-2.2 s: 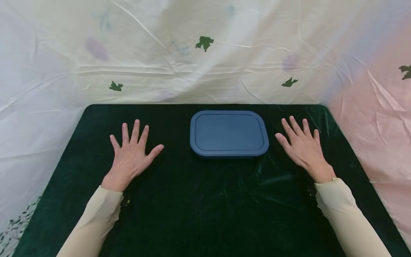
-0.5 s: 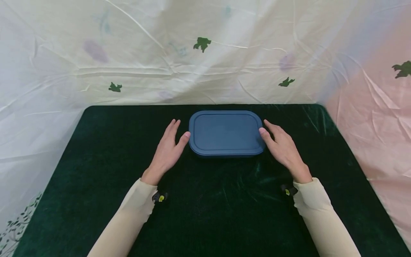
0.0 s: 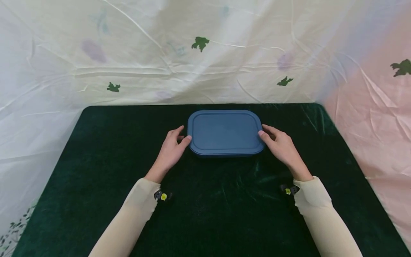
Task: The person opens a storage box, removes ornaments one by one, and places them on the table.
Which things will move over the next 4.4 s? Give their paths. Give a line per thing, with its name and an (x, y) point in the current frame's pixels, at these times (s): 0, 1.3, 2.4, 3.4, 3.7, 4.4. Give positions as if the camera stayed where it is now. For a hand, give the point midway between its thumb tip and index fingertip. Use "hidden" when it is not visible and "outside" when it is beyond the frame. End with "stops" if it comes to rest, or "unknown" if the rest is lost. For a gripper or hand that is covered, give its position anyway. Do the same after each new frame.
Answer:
blue plastic box lid: (225, 132) (226, 132) (227, 128) (209, 130) (199, 133) (179, 134)
left hand: (187, 130) (189, 133) (188, 130) (167, 133) (155, 135) (135, 136)
right hand: (262, 128) (262, 130) (266, 128) (252, 133) (242, 134) (222, 135)

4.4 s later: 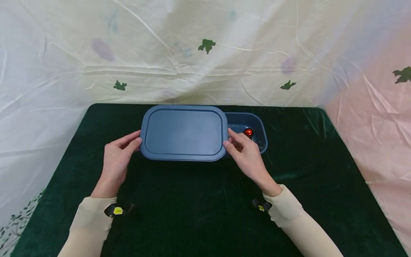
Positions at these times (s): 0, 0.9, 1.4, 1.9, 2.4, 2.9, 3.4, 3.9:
blue plastic box lid: (184, 133) (160, 136) (146, 140) (139, 144) (138, 147) (137, 150) stops
left hand: (141, 134) (118, 137) (105, 142) (99, 145) (100, 148) (102, 152) (103, 153) (119, 143)
right hand: (226, 135) (201, 141) (186, 143) (176, 148) (173, 152) (172, 153) (171, 155) (177, 158)

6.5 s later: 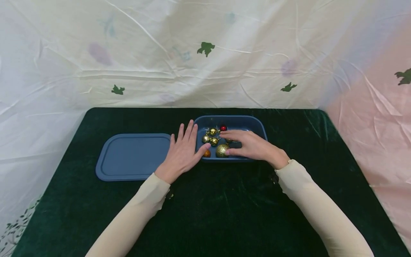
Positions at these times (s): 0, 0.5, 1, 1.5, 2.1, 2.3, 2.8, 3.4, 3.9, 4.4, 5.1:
large gold glitter ball ornament: (222, 151) (222, 151) (223, 150) (226, 146) (234, 143) (239, 144) (252, 145) (272, 153) (282, 156) (281, 156) (279, 158)
right hand: (223, 145) (221, 148) (221, 150) (227, 144) (236, 142) (241, 143) (255, 143) (276, 153) (286, 154) (283, 154) (279, 156)

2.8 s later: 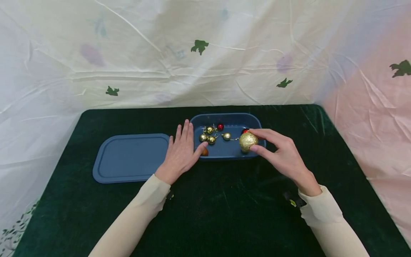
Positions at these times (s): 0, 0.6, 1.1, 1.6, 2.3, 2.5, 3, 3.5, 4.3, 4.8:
large gold glitter ball ornament: (249, 142) (268, 150) (279, 153) (278, 152) (277, 155) stops
right hand: (252, 140) (272, 150) (283, 151) (280, 151) (276, 152) (277, 152) (279, 146) (253, 146) (216, 144) (207, 145)

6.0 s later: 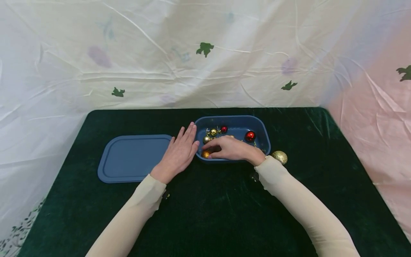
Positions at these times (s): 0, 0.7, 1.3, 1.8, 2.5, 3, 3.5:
orange glitter ball ornament: (207, 153) (211, 151) (222, 146) (234, 144) (256, 142) (271, 141) (284, 142)
right hand: (206, 152) (211, 149) (223, 144) (237, 143) (260, 141) (275, 141) (288, 142)

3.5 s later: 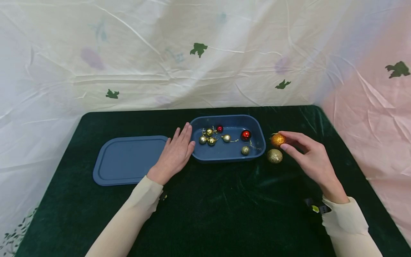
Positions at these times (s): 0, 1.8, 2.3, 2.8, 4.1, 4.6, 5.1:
orange glitter ball ornament: (278, 141) (290, 154) (290, 155) (290, 155) hidden (290, 156) (290, 156)
right hand: (282, 140) (292, 153) (292, 154) (292, 155) (255, 141) (229, 138) (217, 137)

